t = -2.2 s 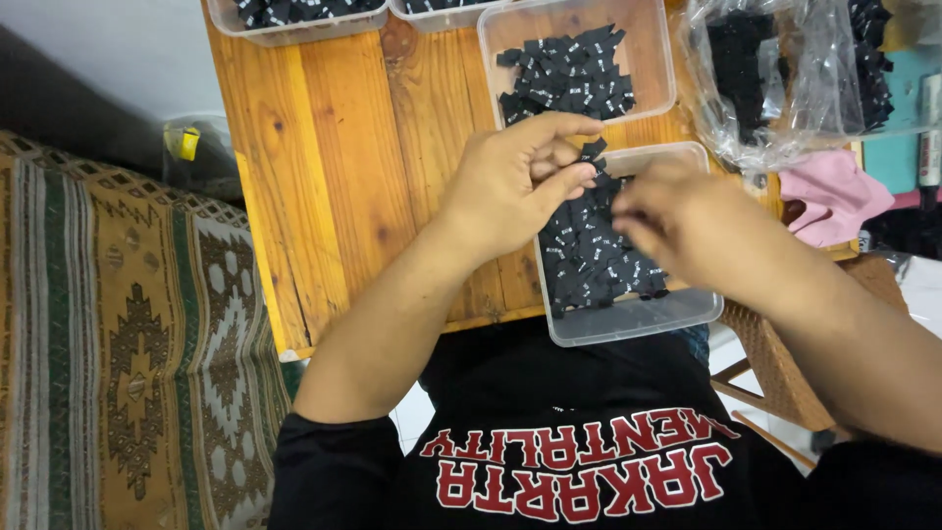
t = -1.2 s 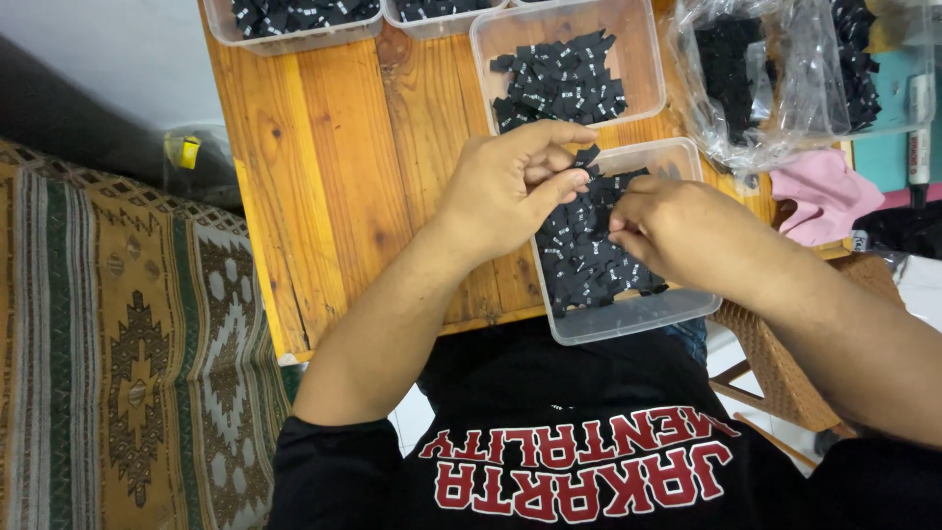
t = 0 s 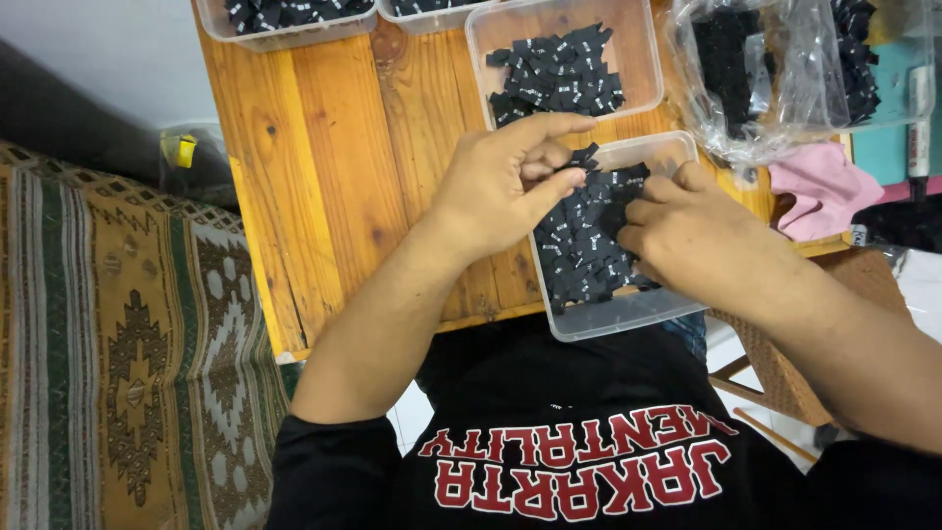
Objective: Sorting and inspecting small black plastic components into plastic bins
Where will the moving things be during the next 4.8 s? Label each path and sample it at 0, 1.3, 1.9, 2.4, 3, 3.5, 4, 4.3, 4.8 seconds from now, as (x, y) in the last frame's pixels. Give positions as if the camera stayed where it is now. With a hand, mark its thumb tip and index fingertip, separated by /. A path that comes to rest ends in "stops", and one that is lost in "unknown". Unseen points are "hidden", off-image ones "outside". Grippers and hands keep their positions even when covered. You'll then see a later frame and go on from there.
left hand: (581, 177)/(594, 125) (598, 195)/(594, 127) (584, 176)/(591, 125) (585, 177)/(595, 127) (583, 176)/(591, 128) (584, 178)/(591, 130) (585, 178)/(592, 129) (588, 180)/(594, 130) (583, 172)/(583, 118)
right hand: (638, 262)/(644, 252) (597, 177)/(612, 174) (633, 264)/(632, 255) (617, 261)/(634, 260) (621, 237)/(625, 238) (640, 278)/(630, 284) (603, 261)/(625, 263) (610, 190)/(617, 189) (605, 230)/(620, 215)

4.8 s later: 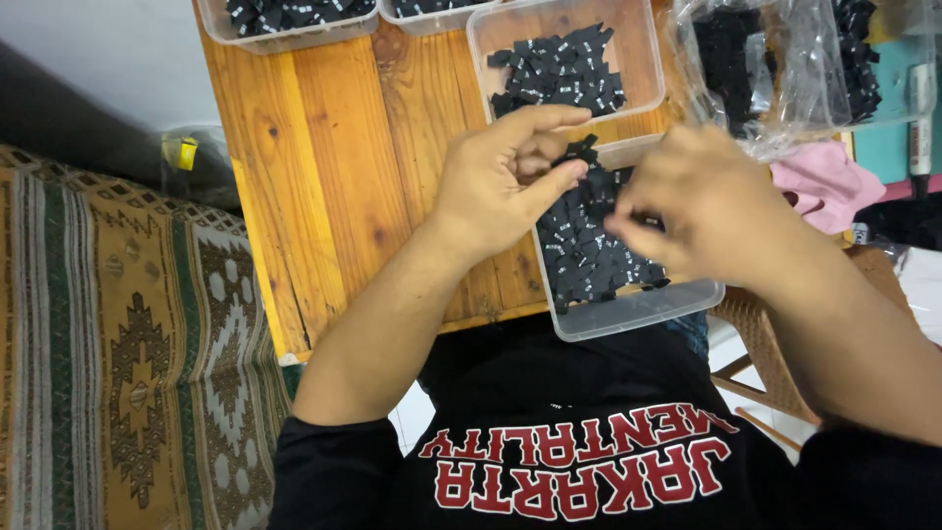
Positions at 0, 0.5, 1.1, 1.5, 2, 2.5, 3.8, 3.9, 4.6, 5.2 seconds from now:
bunch of small black tags: (580, 150) (576, 147) (581, 151) (572, 141) (570, 144) (532, 93) (534, 34) (529, 39) (551, 48) hidden
left hand: (586, 171)/(586, 118) (571, 162)/(573, 112) (584, 172)/(586, 122) (578, 163)/(579, 115) (584, 172)/(578, 115) (551, 124)/(533, 72) (548, 57)/(530, 21) (543, 58)/(527, 24) (562, 64)/(553, 31) (629, 149)/(656, 142)
right hand: (608, 230)/(623, 215) (617, 250)/(618, 247) (592, 180)/(596, 168) (595, 180)/(590, 154) (636, 196)/(585, 155) (753, 205)/(730, 186) (779, 299)/(749, 227) (779, 297)/(749, 226) (762, 293)/(738, 225) (776, 310)/(742, 227)

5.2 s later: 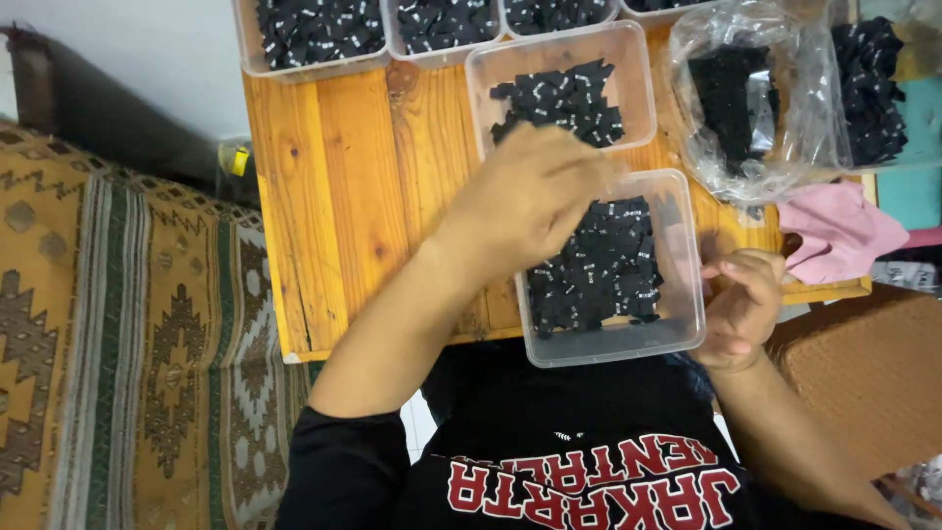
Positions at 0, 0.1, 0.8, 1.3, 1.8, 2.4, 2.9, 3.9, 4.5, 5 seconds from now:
bunch of small black tags: hidden hidden hidden hidden hidden (454, 191) (444, 191) (446, 196) (481, 227) (550, 257)
left hand: (590, 186)/(618, 181) (588, 202)/(631, 202) (558, 239)/(558, 248) (554, 239)/(566, 243) (583, 256)/(595, 245) (464, 203)/(466, 191) (455, 202)/(456, 194) (455, 208)/(464, 199) (494, 244)/(496, 224) (549, 266)/(550, 248)
right hand: (746, 354)/(724, 266) (750, 360)/(725, 270) (754, 363)/(730, 274) (752, 360)/(731, 273) (745, 346)/(723, 270) (766, 267)/(773, 251) (578, 275)/(565, 264) (591, 315)/(590, 294) (570, 281)/(570, 266) (557, 263)/(568, 258)

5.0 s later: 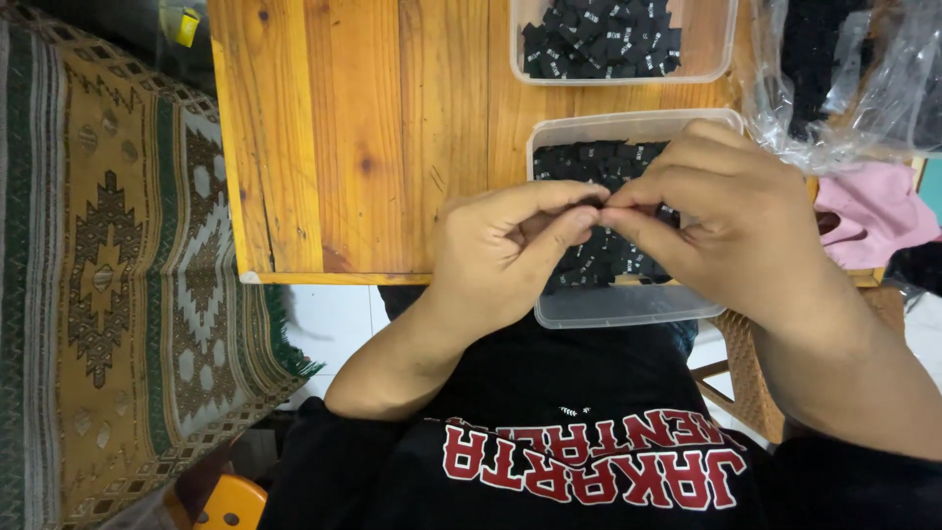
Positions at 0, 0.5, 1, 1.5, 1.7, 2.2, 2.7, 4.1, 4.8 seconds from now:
bunch of small black tags: (593, 203) (501, 114) (486, 106) (488, 112) (500, 125) (590, 224) (568, 202) (553, 193) (572, 219)
left hand: (593, 215)/(598, 193) (500, 123)/(498, 95) (470, 110)/(485, 89) (476, 116)/(484, 94) (485, 124)/(505, 108) (569, 221)/(608, 201) (575, 215)/(594, 178) (550, 195)/(571, 169) (598, 252)/(598, 201)
right hand: (597, 212)/(612, 208) (661, 186)/(653, 158) (602, 221)/(603, 200) (593, 216)/(593, 211) (657, 252)/(641, 239) (667, 244)/(659, 243) (653, 188)/(643, 184) (613, 208)/(635, 220) (640, 254)/(623, 245)

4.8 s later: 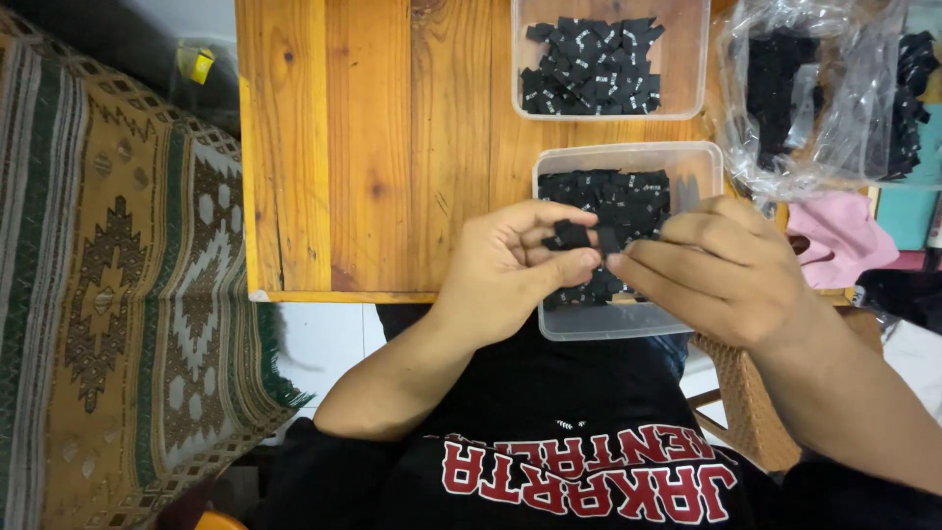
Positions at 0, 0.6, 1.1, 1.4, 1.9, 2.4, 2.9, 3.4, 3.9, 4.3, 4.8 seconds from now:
bunch of small black tags: (570, 236) (553, 214) (529, 202) (512, 190) (525, 68) (499, 71) (488, 67) (522, 91) (559, 138) (586, 180) (536, 112)
left hand: (594, 265)/(593, 220) (565, 223)/(568, 195) (539, 196)/(544, 180) (528, 176)/(538, 168) (506, 21)/(552, 34) (477, 30)/(521, 44) (459, 24)/(510, 41) (519, 42)/(565, 62) (580, 98)/(615, 126) (626, 197)/(647, 175) (560, 82)/(580, 75)
right hand: (632, 263)/(617, 255) (627, 228)/(621, 210) (594, 245)/(593, 239) (594, 288)/(598, 281) (605, 246)/(571, 198) (603, 281)/(638, 283) (580, 223)/(588, 228) (613, 209)/(611, 211) (657, 222)/(651, 232) (626, 198)/(621, 201) (602, 190)/(602, 188)

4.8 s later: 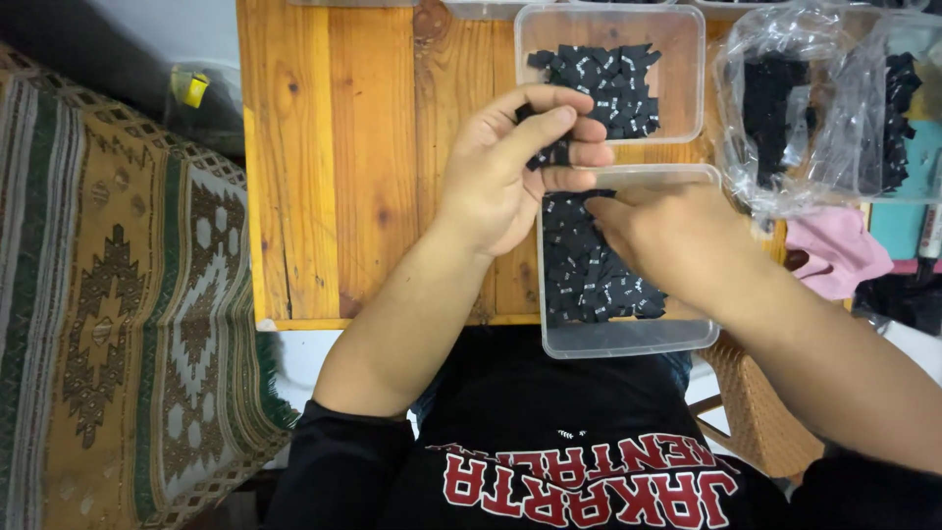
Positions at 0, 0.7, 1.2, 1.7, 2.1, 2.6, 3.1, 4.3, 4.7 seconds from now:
bunch of small black tags: (545, 141) (541, 137) (552, 146) (563, 156) (568, 159) (526, 150) (527, 150) (528, 163) (564, 192)
left hand: (567, 113)/(587, 106) (545, 95)/(578, 97) (565, 110)/(593, 112) (622, 184)/(620, 167) (585, 136)/(573, 140) (540, 119)/(522, 125) (544, 117)/(550, 108) (563, 122)/(561, 129) (622, 229)/(620, 212)
right hand: (605, 211)/(606, 209) (573, 244)/(582, 233) (600, 238)/(595, 226) (631, 201)/(635, 200) (600, 227)/(588, 231) (566, 238)/(572, 226) (579, 236)/(575, 232) (592, 227)/(583, 227) (637, 214)/(639, 212)

